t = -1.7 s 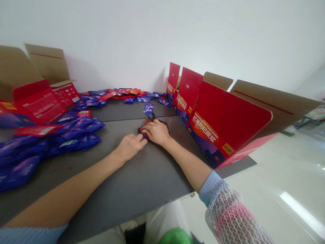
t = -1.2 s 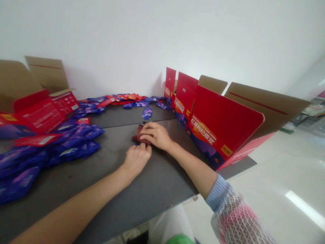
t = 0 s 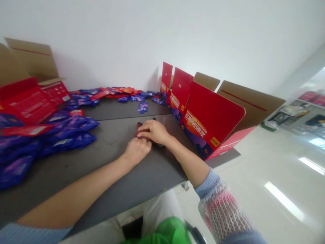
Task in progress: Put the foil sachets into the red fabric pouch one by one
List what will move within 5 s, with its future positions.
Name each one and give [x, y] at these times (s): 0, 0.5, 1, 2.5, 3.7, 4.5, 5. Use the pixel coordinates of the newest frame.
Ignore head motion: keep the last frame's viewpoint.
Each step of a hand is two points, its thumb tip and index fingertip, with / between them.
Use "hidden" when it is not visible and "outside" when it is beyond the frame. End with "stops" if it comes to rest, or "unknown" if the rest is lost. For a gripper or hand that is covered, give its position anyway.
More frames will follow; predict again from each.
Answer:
red fabric pouch: [146, 131] [149, 129] [143, 130] [162, 121] [159, 127] [159, 125] [162, 127]
blue foil sachet: [138, 138] [140, 139] hidden [75, 113] hidden hidden hidden
blue foil sachet: [143, 107] [143, 107] [143, 107] [143, 107] [143, 107] [143, 115] [124, 141]
left hand: [144, 143]/[144, 145] [142, 143]/[142, 147] [139, 141]/[140, 143] [82, 118]/[82, 119] [133, 110]/[132, 110] [137, 116]/[140, 114] [123, 133]/[128, 137]
right hand: [138, 132]/[138, 130] [137, 130]/[139, 128] [138, 129]/[136, 129] [155, 119]/[158, 121] [144, 132]/[147, 126] [144, 131]/[148, 126] [149, 128]/[153, 125]

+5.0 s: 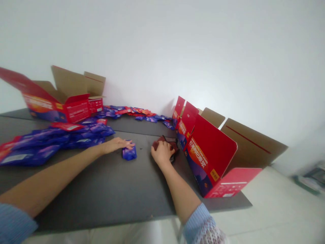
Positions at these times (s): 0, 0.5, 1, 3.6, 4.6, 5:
red fabric pouch: [166, 148] [149, 145] [137, 150] [133, 150] [139, 150] [144, 151]
left hand: [131, 144]/[133, 150] [140, 155]/[141, 141] unknown
right hand: [154, 146]/[159, 144] [145, 145]/[149, 143] [132, 157]/[136, 147] [126, 152]/[132, 148] [128, 157]/[133, 147] [139, 145]/[141, 145]

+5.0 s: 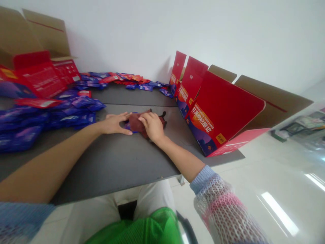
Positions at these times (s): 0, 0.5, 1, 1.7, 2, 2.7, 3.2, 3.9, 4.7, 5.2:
red fabric pouch: [143, 123] [147, 124] [149, 121] [158, 119] [145, 130] [154, 124] [155, 127] [158, 124] [165, 114] [144, 122]
blue foil sachet: [127, 126] [129, 123] [132, 127] [134, 123] [135, 121] [139, 131] [139, 135] [137, 135] [135, 120] [131, 124]
left hand: [131, 132]/[132, 114] [130, 131]/[128, 103] [130, 134]/[131, 108] unknown
right hand: [137, 118]/[139, 117] [133, 124]/[136, 118] [142, 117]/[142, 112] [148, 116]/[149, 112] [134, 131]/[132, 126] [142, 127]/[138, 123] [144, 124]/[144, 121] [149, 123]/[149, 119] [159, 107]/[162, 105] [137, 116]/[138, 112]

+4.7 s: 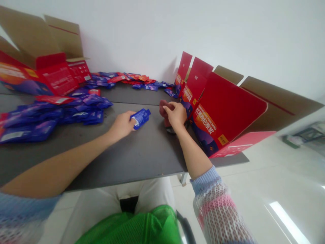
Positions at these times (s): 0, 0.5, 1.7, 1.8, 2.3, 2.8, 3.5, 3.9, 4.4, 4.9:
red fabric pouch: [169, 114] [148, 121] [149, 126] [152, 125] [159, 121] [157, 123] [147, 124] [161, 116] [161, 123] [170, 122]
blue foil sachet: [140, 119] [136, 122] [135, 126] [138, 125] [144, 124] [140, 123] [134, 126] [144, 118] [142, 120] [126, 94]
left hand: [137, 121]/[139, 116] [136, 120]/[141, 117] [137, 123]/[143, 120] [137, 121]/[142, 119] [139, 121]/[143, 120] [139, 120]/[142, 118] [136, 119]/[138, 118] [134, 115]/[140, 115] [141, 124]/[141, 119] [115, 104]/[120, 95]
right hand: [164, 107]/[166, 105] [142, 115]/[143, 111] [140, 122]/[138, 117] [144, 121]/[142, 116] [151, 114]/[152, 110] [146, 120]/[149, 116] [139, 120]/[140, 116] [159, 107]/[159, 104] [151, 119]/[152, 116] [160, 117]/[162, 116]

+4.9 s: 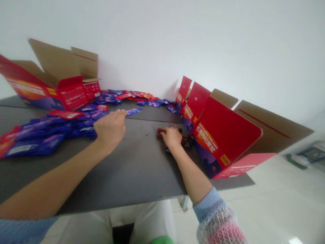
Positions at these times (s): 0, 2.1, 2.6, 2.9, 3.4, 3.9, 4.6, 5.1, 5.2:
red fabric pouch: [172, 138] [167, 140] [165, 139] [164, 137] [164, 137] [167, 138] [167, 137] [158, 135] [153, 139]
blue foil sachet: hidden hidden hidden hidden [134, 109] [139, 118] [141, 118] [140, 133] [138, 139]
left hand: [121, 121]/[126, 113] [124, 107]/[110, 98] [127, 103]/[111, 99] unknown
right hand: [162, 133]/[164, 132] [156, 136]/[156, 135] [151, 136]/[154, 134] [151, 136]/[154, 135] [151, 133]/[154, 133] [157, 131]/[159, 132] [158, 130]/[159, 131] [153, 129]/[154, 127] [149, 132]/[150, 128]

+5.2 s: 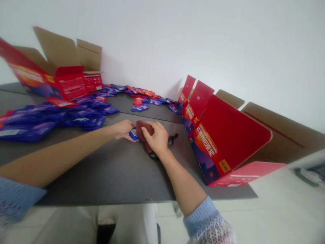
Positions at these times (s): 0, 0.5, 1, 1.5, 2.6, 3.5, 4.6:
red fabric pouch: [148, 136] [151, 137] [156, 135] [161, 139] [153, 135] [152, 141] [161, 140]
blue foil sachet: [134, 135] [137, 137] [140, 135] [142, 135] [141, 139] [139, 142] [141, 140]
left hand: [137, 129]/[142, 131] [138, 132]/[140, 133] [136, 133]/[141, 132] [139, 133]/[143, 133] [139, 140]/[143, 136] [140, 141]/[143, 137] [142, 138]/[142, 135]
right hand: [145, 128]/[146, 124] [143, 131]/[144, 127] [151, 125]/[151, 122] [152, 130]/[153, 127] [143, 133]/[144, 126] [142, 136]/[140, 130] [146, 132]/[147, 128]

